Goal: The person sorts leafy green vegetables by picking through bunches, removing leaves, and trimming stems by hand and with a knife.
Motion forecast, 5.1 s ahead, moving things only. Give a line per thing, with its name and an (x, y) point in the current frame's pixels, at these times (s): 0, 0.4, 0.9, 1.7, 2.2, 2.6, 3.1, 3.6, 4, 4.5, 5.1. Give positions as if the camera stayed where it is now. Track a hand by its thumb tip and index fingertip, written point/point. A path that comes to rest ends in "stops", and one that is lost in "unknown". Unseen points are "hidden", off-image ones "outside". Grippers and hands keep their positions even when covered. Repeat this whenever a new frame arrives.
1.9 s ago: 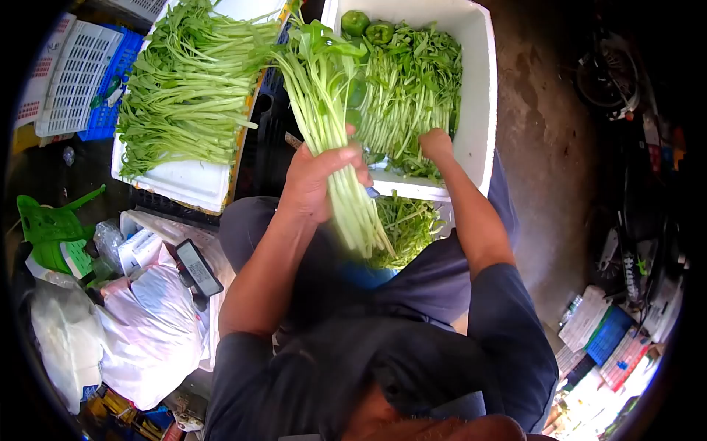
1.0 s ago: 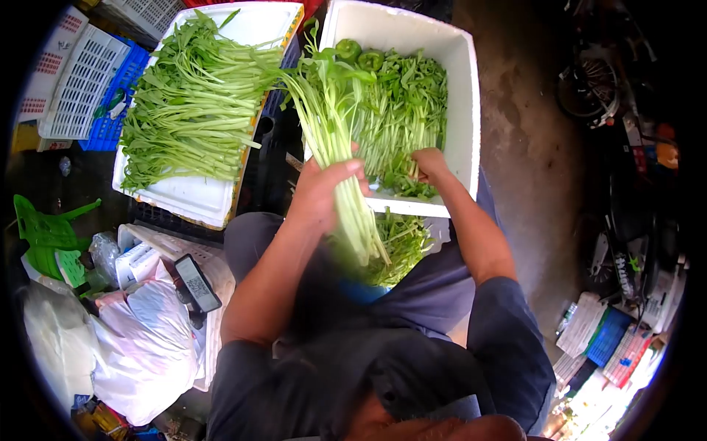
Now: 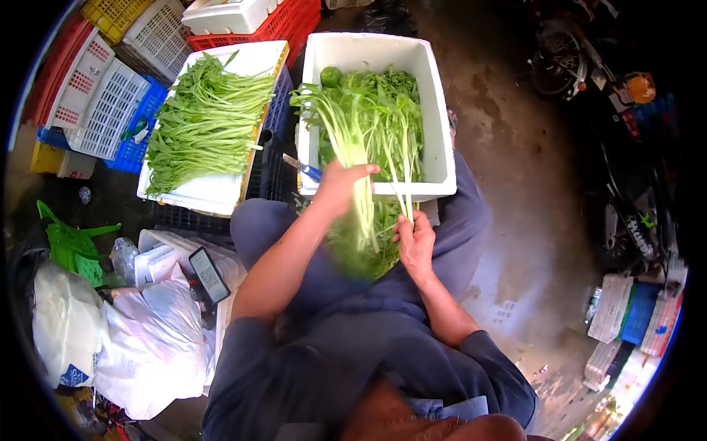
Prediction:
large bunch of water spinach: (350, 160) (348, 162) (351, 164) (350, 160) (352, 157) (350, 165) (346, 166) (340, 154) stops
few water spinach stalks: (400, 165) (368, 173) hidden hidden hidden hidden hidden hidden hidden hidden hidden
left hand: (371, 166)/(366, 154) (360, 161)/(361, 149) (362, 163)/(363, 153) (359, 166)/(362, 155) (364, 168)/(367, 161) (358, 166)/(362, 160) (355, 162)/(362, 161) (347, 154)/(353, 149) stops
right hand: (402, 217)/(400, 218) (378, 225)/(379, 221) (373, 229)/(374, 220) (369, 229)/(371, 216) (365, 232)/(369, 217) (382, 192)/(396, 162) (368, 188)/(364, 191) (376, 235)/(377, 235) (364, 190)/(361, 192) (360, 199)/(360, 188) (392, 198)/(392, 182)

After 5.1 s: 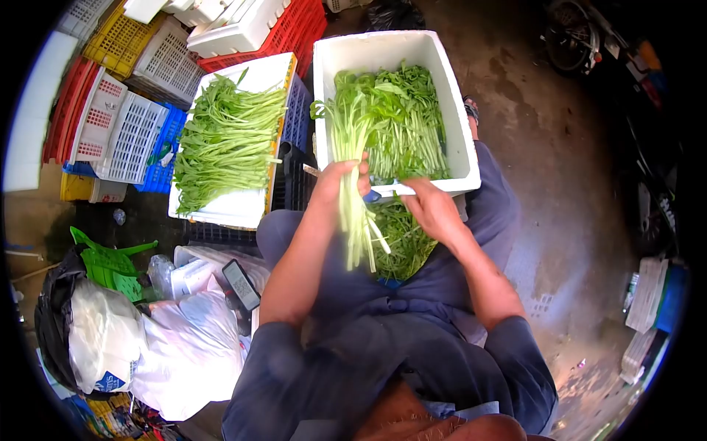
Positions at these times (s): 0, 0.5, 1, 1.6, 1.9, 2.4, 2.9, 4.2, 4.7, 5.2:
large bunch of water spinach: (351, 157) (362, 161) (355, 156) (362, 159) (339, 149) (329, 137) (327, 142) (363, 159) (365, 162) (366, 167)
few water spinach stalks: hidden hidden hidden hidden hidden (414, 121) (410, 118) (387, 158) hidden hidden
left hand: (352, 162)/(365, 155) (370, 173)/(378, 167) (369, 168)/(370, 160) (368, 167)/(382, 158) (345, 155)/(352, 142) (336, 146)/(348, 136) (337, 147)/(346, 135) (375, 166)/(375, 152) (383, 172)/(381, 160) (378, 175)/(379, 162)
right hand: (408, 201)/(407, 184) (395, 154)/(394, 149) (411, 208)/(411, 200) (376, 194)/(376, 194) (394, 160)/(393, 166) (420, 146)/(424, 149) (413, 125)/(412, 128) (398, 226)/(398, 209) (386, 233)/(392, 212) (380, 198)/(390, 171)

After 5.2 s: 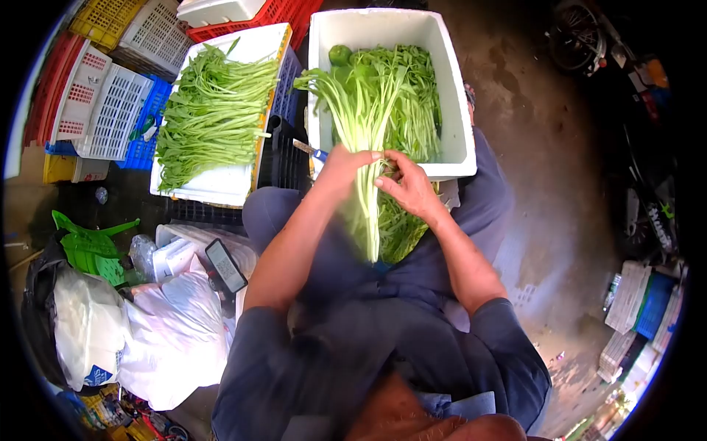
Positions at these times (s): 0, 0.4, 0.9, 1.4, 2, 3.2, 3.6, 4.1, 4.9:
large bunch of water spinach: (363, 146) (369, 149) (375, 155) (357, 144) (354, 148) (350, 147) (346, 145) (345, 141) (369, 142)
left hand: (376, 155)/(377, 141) (382, 161)/(385, 147) (387, 168)/(391, 149) (368, 147)/(370, 137) (359, 142)/(367, 143) (361, 142)/(362, 135) (353, 134)/(351, 130) (354, 139)/(358, 130) (379, 162)/(380, 144)
right hand: (377, 180)/(388, 151) (388, 178)/(391, 183) (394, 187)/(392, 196) (398, 228)/(400, 205) (380, 195)/(374, 181) (381, 217)/(371, 199) (378, 244)/(382, 240) (396, 213)/(395, 208) (399, 172)/(398, 169)

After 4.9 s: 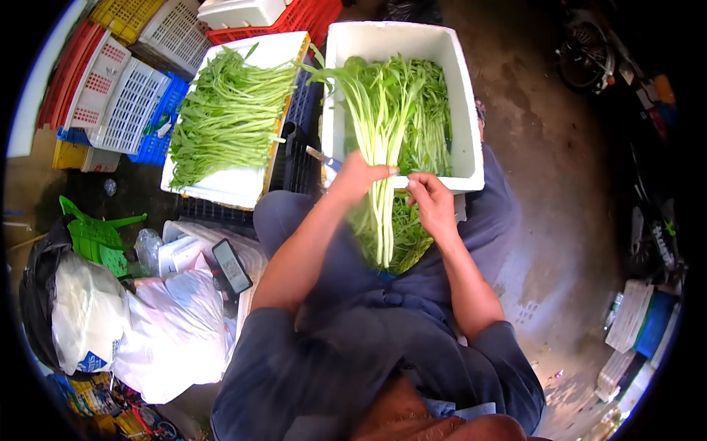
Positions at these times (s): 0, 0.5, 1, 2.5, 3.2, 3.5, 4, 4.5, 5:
large bunch of water spinach: (381, 152) (396, 159) (397, 159) (376, 186) (175, 224) (300, 270) (339, 278) (321, 297) (144, 207)
blue-handled knife: (333, 163) (333, 163) (333, 163) (333, 163) (331, 163) (381, 153) (381, 247) (423, 254) (425, 211)
left hand: (391, 172)/(391, 155) (405, 181)/(408, 165) (406, 187)/(409, 167) (379, 168)/(377, 154) (199, 231)/(198, 208) (324, 257)/(323, 257) (371, 274)/(367, 268) (357, 286)/(357, 273) (182, 199)/(177, 180)
right hand: (409, 183)/(408, 181) (419, 162)/(414, 165) (417, 163)/(415, 166) (392, 217)/(401, 182) (336, 182)/(339, 163) (381, 180)/(381, 166) (390, 261)/(391, 249) (431, 270)/(430, 259) (427, 230)/(424, 230)

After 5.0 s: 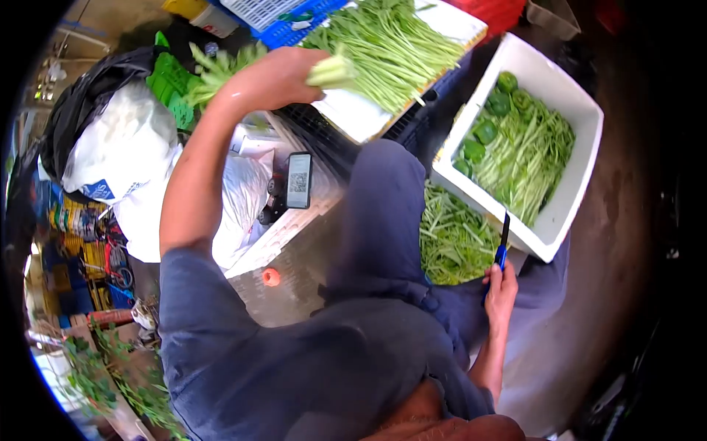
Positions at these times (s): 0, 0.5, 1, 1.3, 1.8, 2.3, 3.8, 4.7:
large bunch of water spinach: (271, 75) (332, 90) (332, 90) (330, 89) (333, 92) (339, 83) (340, 85) (355, 80)
blue-handled knife: (503, 248) (490, 244) (476, 232) (475, 230) (478, 225) (478, 229) (451, 147) (466, 158)
left hand: (319, 93)/(323, 72) (368, 114)/(380, 115) (361, 119)/(367, 103) (350, 117)/(353, 88) (345, 99)/(338, 99) (360, 83)/(345, 82) (369, 97)/(367, 94) (423, 87)/(419, 71)
right hand: (496, 266)/(493, 264) (484, 261)/(481, 261) (472, 249)/(470, 248) (472, 247)/(470, 245) (473, 245)/(471, 243) (473, 246)/(471, 247) (461, 167)/(474, 159) (526, 190)/(528, 194)

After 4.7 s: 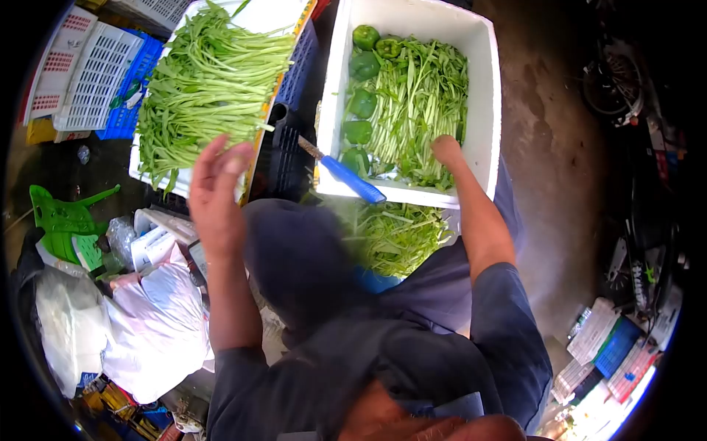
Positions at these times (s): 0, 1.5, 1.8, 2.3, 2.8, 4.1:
small bunch of water spinach: (414, 116) (410, 99) (401, 109) (408, 120) (415, 114) (416, 189)
left hand: (236, 159)/(226, 133) (373, 153)/(375, 133) (369, 149)/(370, 131) (354, 132)/(357, 120) (355, 131)/(356, 121) (401, 213)/(404, 211)
right hand: (433, 142)/(437, 145) (397, 117)/(410, 113) (400, 132)/(414, 128) (413, 133)/(425, 131) (417, 121)/(415, 127) (447, 218)/(447, 211)

